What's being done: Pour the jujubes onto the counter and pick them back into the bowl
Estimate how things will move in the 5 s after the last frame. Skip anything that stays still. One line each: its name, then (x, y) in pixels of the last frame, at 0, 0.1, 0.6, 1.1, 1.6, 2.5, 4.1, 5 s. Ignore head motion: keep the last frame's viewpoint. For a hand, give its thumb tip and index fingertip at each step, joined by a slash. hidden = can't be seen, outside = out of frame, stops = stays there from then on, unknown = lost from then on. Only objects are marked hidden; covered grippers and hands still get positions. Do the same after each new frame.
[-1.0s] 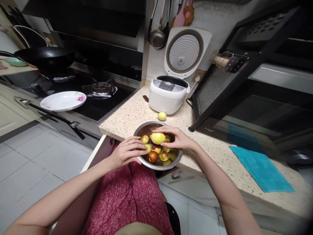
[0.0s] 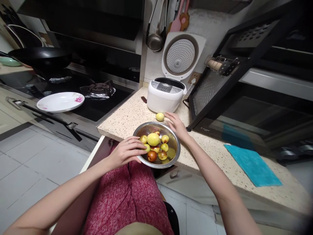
stainless steel bowl: (156, 145) (156, 145) (156, 145) (156, 145) (156, 145) (156, 145) (148, 128) (165, 123)
large yellow-green jujube: (154, 139) (154, 139) (154, 139) (154, 139) (154, 139) (154, 139) (148, 126) (160, 120)
large yellow-green jujube: (160, 117) (160, 117) (164, 120) (168, 118) (164, 133) (164, 139) (156, 124) (169, 117)
bunch of small red-green jujubes: (156, 149) (156, 149) (156, 149) (156, 149) (156, 149) (156, 149) (151, 135) (167, 128)
left hand: (141, 162)/(148, 153) (142, 162)/(148, 153) (141, 162)/(148, 153) (141, 162)/(148, 153) (141, 162)/(148, 152) (140, 162)/(148, 150) (135, 138)/(138, 129) (159, 132)/(155, 110)
right hand: (167, 121)/(163, 115) (165, 123)/(161, 115) (165, 123)/(161, 115) (166, 121)/(165, 113) (163, 141)/(161, 129) (165, 150)/(157, 136) (166, 121)/(166, 128) unknown

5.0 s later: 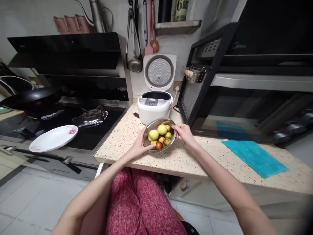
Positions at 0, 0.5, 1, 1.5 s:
stainless steel bowl: (160, 135) (165, 133) (166, 132) (170, 131)
large yellow-green jujube: (154, 134) (147, 142) (146, 141) (145, 140)
large yellow-green jujube: (162, 129) (153, 134) (153, 132) (152, 130)

